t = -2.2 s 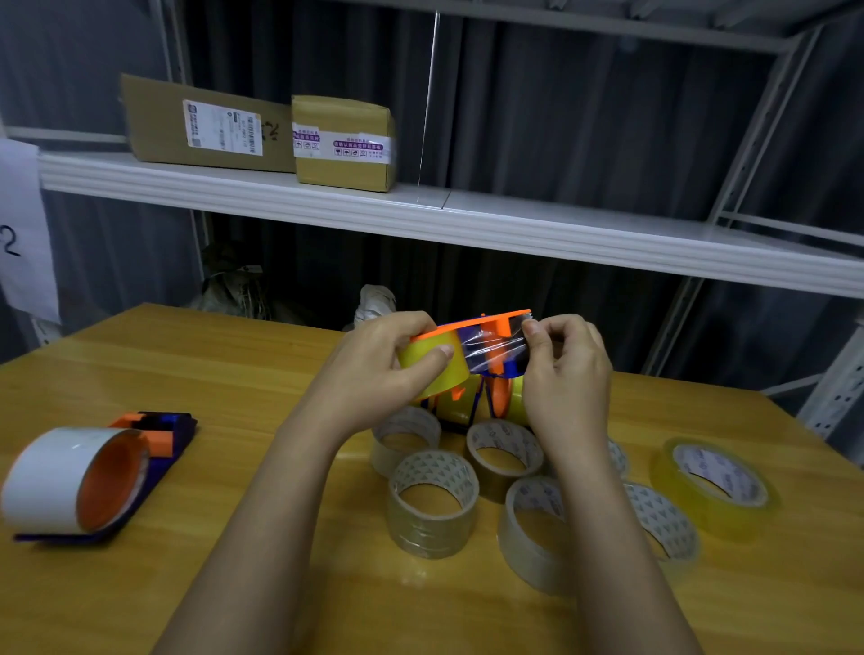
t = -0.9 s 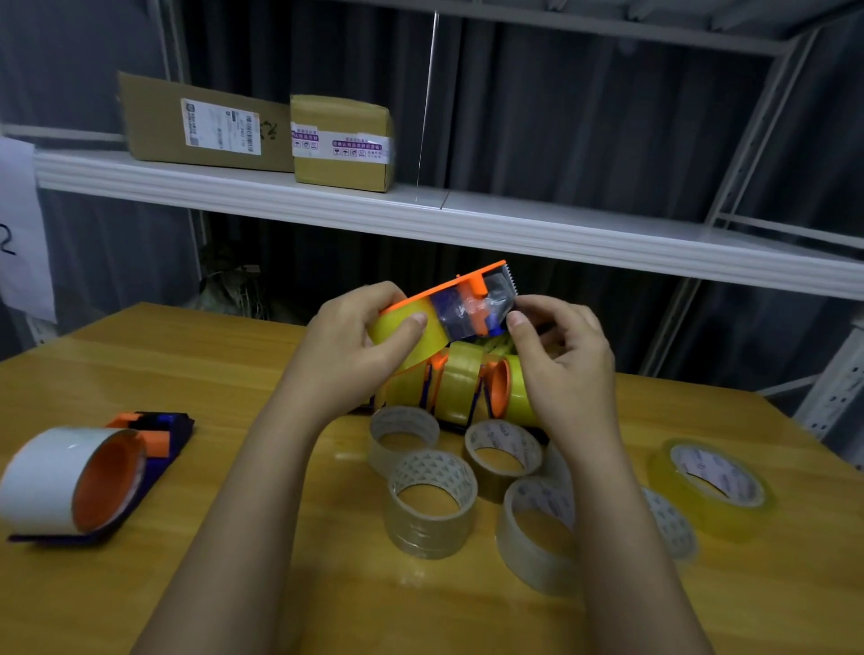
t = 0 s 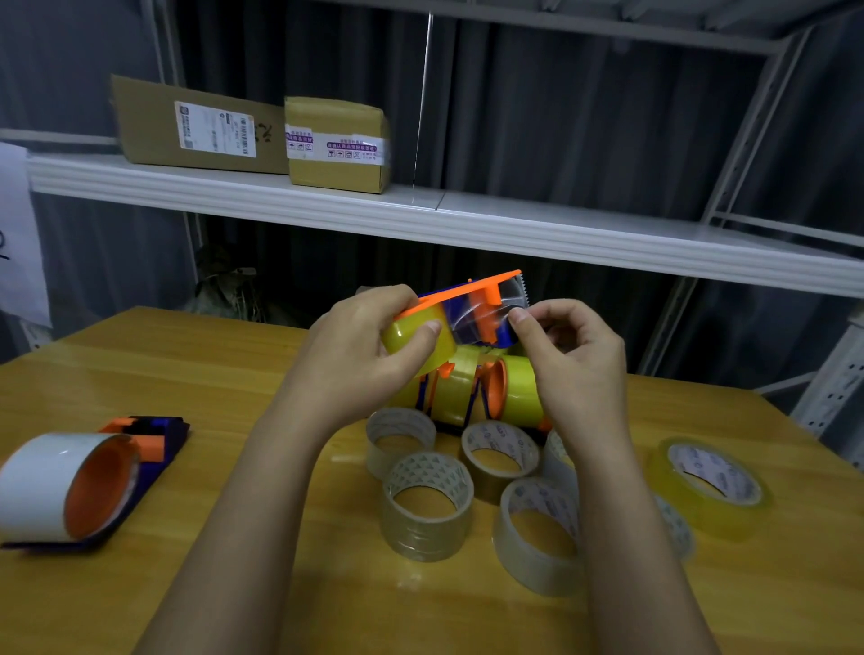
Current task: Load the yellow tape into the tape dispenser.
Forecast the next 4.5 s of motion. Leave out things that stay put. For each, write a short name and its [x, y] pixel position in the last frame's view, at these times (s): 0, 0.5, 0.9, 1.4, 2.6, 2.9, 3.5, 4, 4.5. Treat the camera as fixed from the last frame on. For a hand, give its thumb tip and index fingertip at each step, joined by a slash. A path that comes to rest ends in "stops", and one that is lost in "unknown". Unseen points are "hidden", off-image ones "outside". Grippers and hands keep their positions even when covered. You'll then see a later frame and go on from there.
orange and blue dispenser with yellow tape: [450, 321] [454, 322] [448, 319] [439, 323] [453, 328] [458, 331] [455, 342] [451, 365] [444, 363]
left hand: [437, 319]/[429, 328] [448, 318]/[436, 325] [436, 314]/[428, 322] [424, 318]/[415, 330] [446, 328]/[433, 328] [452, 329]/[436, 331] [453, 336]/[437, 339] [440, 360]/[442, 359] [438, 371]/[426, 366]
right hand: [515, 308]/[521, 311] [522, 305]/[529, 308] [517, 310]/[524, 313] [528, 313]/[512, 305] [517, 308]/[517, 312] [527, 309]/[529, 318] [527, 317]/[526, 327] [544, 328]/[540, 343] [529, 334]/[524, 345]

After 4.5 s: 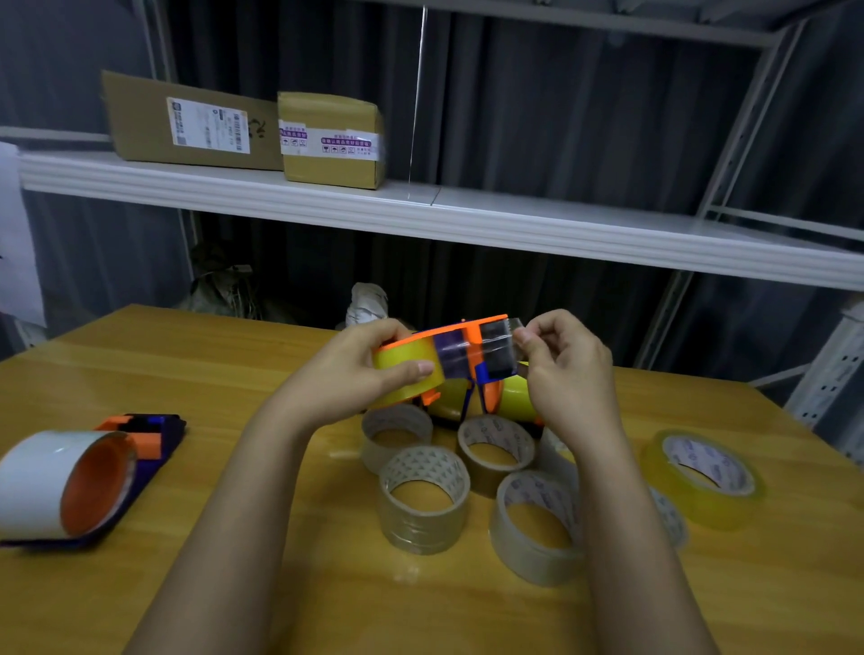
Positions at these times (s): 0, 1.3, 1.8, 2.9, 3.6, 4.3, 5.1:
orange and blue dispenser with yellow tape: [439, 358] [423, 340] [417, 351] [408, 340] [410, 332] stops
left hand: [433, 366]/[421, 361] [422, 337]/[399, 332] [408, 328]/[395, 332] [385, 308]/[383, 324] [384, 305]/[386, 320] [391, 305]/[392, 323] [389, 306]/[393, 323]
right hand: [524, 328]/[519, 339] [535, 314]/[526, 322] [537, 308]/[524, 313] [520, 308]/[530, 307] [509, 302]/[489, 309] [500, 308]/[491, 306] [496, 303]/[474, 309]

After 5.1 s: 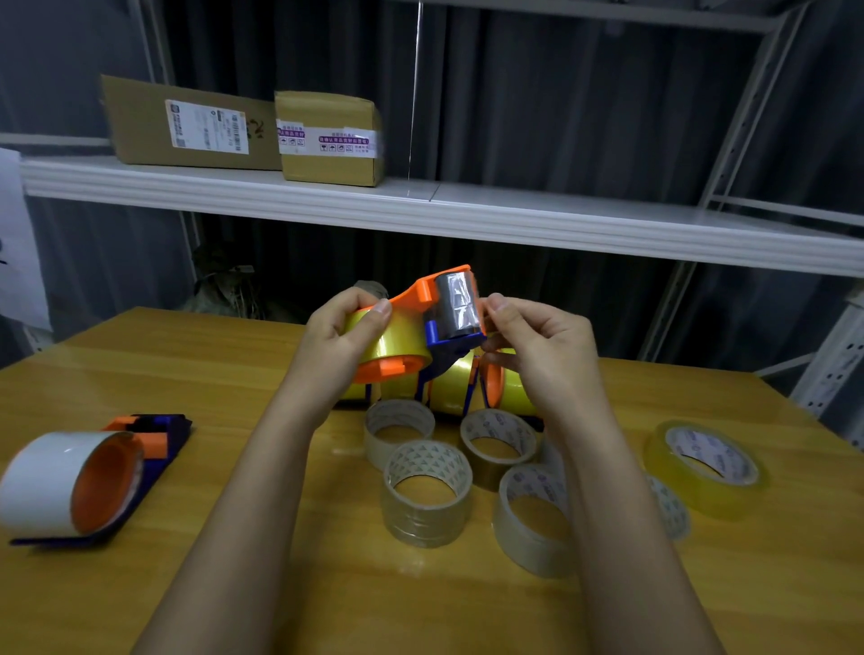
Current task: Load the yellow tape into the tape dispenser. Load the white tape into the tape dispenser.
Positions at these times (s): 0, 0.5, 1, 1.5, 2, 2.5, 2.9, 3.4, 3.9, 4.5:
orange and blue dispenser with yellow tape: [413, 330] [420, 333] [420, 346] [412, 340] [435, 326] [386, 332] [271, 348] [289, 382] stops
orange and blue tape dispenser: [117, 475] [117, 475] [117, 475] [117, 475] [117, 475] [117, 475] [117, 475] [117, 475] [117, 475] [133, 434]
white tape roll: [69, 483] [69, 483] [69, 483] [69, 483] [69, 483] [69, 483] [69, 483] [69, 483] [69, 483] [106, 438]
left hand: [388, 302]/[393, 319] [395, 302]/[400, 319] [399, 310]/[402, 336] [389, 307]/[394, 329] [403, 288]/[420, 301] [370, 317]/[391, 322] [254, 300]/[270, 321] [281, 335]/[271, 368] [187, 380]/[148, 373] [114, 410]/[68, 388]
right hand: [495, 297]/[473, 303] [490, 293]/[475, 272] [501, 306]/[492, 287] [489, 309]/[477, 291] [397, 368]/[484, 264] [381, 337]/[390, 313] [348, 318]/[371, 312] [340, 334]/[337, 331] [302, 369]/[290, 368] [263, 459]/[253, 456]

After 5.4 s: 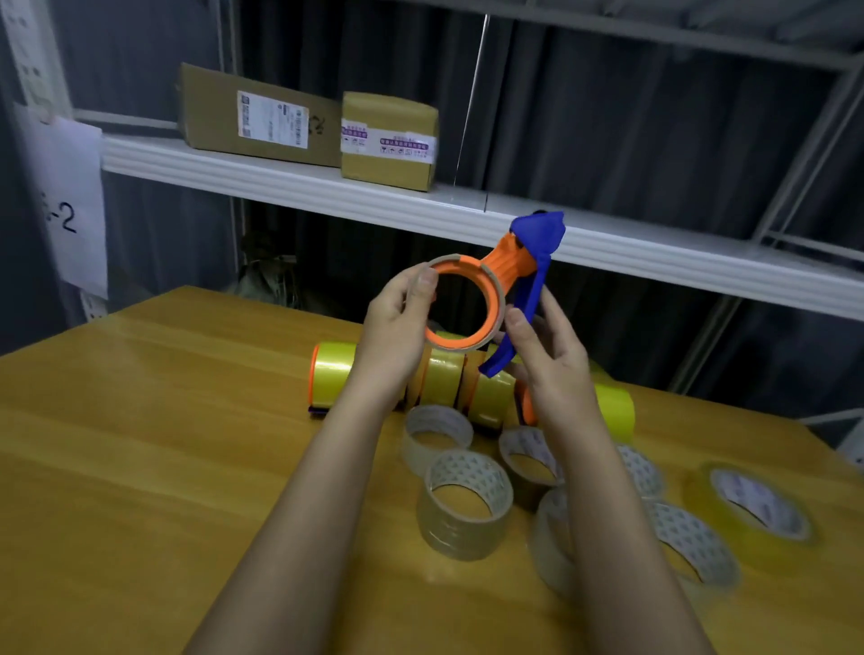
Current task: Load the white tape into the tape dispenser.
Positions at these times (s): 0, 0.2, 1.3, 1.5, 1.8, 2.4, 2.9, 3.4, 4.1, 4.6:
orange and blue tape dispenser: [499, 281] [489, 309] [517, 315] [517, 321] [516, 318] [519, 309] [520, 313] [535, 300] [543, 293] [546, 288]
white tape roll: [459, 303] [444, 316] [468, 329] [474, 342] [474, 346] [479, 334] [482, 334] [491, 329] [503, 331] [512, 325]
left hand: [434, 265]/[447, 263] [423, 276]/[437, 276] [464, 296]/[450, 258] [468, 309]/[461, 282] [475, 315]/[460, 289] [461, 300]/[460, 271] [496, 298]/[465, 272] [499, 310]/[481, 276] [506, 299]/[487, 258] [521, 289]/[495, 256]
right hand: [508, 312]/[524, 273] [500, 335]/[523, 293] [505, 315]/[491, 294] [510, 320]/[494, 301] [509, 322]/[492, 299] [502, 330]/[498, 293] [519, 323]/[514, 296] [525, 296]/[508, 285] [525, 301]/[519, 285] [534, 298]/[523, 289]

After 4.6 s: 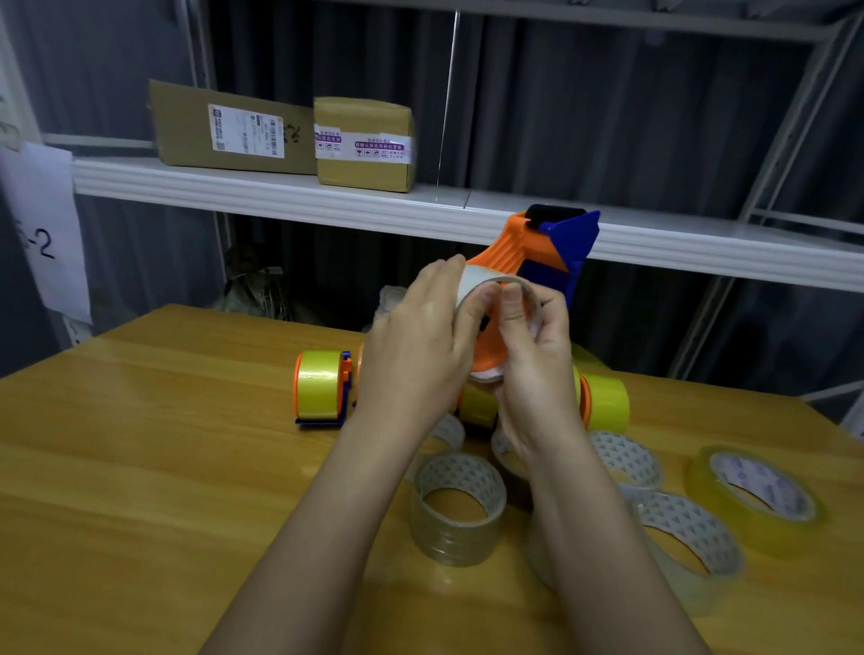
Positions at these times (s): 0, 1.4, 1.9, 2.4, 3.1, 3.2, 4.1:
orange and blue tape dispenser: [521, 277] [497, 281] [497, 271] [462, 283] [471, 266] [462, 273] [444, 288]
white tape roll: [489, 319] [491, 332] [497, 337] [477, 340] [486, 338] [481, 337] [479, 342]
left hand: [492, 280]/[467, 249] [454, 282]/[488, 294] [484, 298]/[494, 333] [429, 277]/[463, 321] [446, 275]/[461, 329] [430, 270]/[451, 328] [407, 265]/[431, 320]
right hand: [508, 288]/[498, 280] [482, 296]/[504, 287] [518, 272]/[490, 282] [461, 301]/[477, 287] [488, 286]/[479, 290] [483, 296]/[484, 290] [479, 304]/[483, 291]

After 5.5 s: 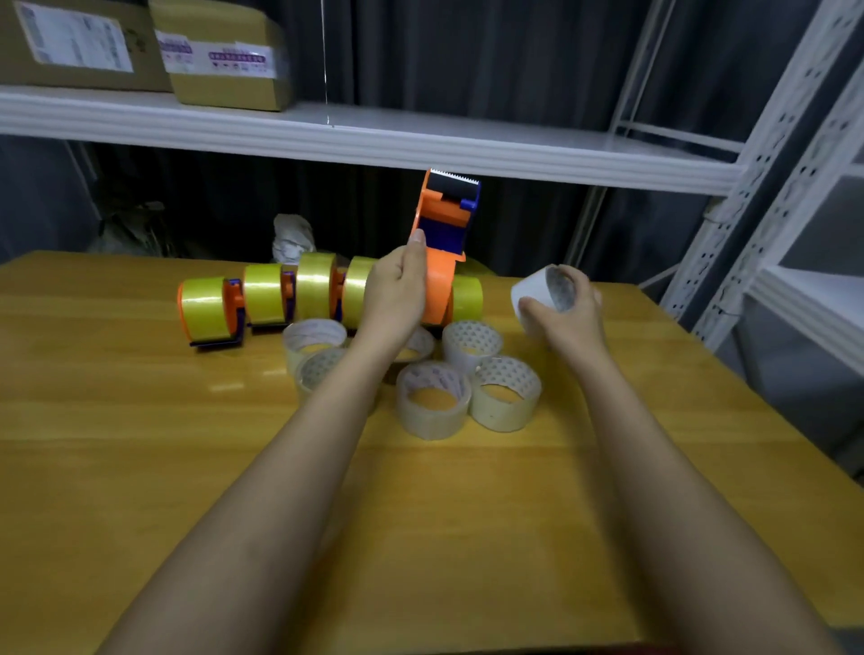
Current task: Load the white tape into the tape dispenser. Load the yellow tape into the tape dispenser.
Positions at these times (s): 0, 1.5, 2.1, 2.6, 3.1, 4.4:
orange and blue tape dispenser: [437, 250] [481, 239] [353, 190] [316, 177] [322, 171] [329, 183]
white tape roll: [543, 297] [515, 309] stops
yellow tape roll: hidden [563, 315] [399, 213] [358, 226] [354, 224] [345, 232]
left hand: [419, 228]/[423, 278] [459, 223]/[461, 269] [327, 178]/[348, 232] [300, 182]/[315, 229] [320, 187]/[337, 229] [312, 179]/[334, 237]
right hand: [523, 299]/[554, 265] [536, 299]/[567, 268] [416, 181]/[422, 189] [408, 201]/[369, 205] [397, 196]/[358, 199] [367, 182]/[360, 203]

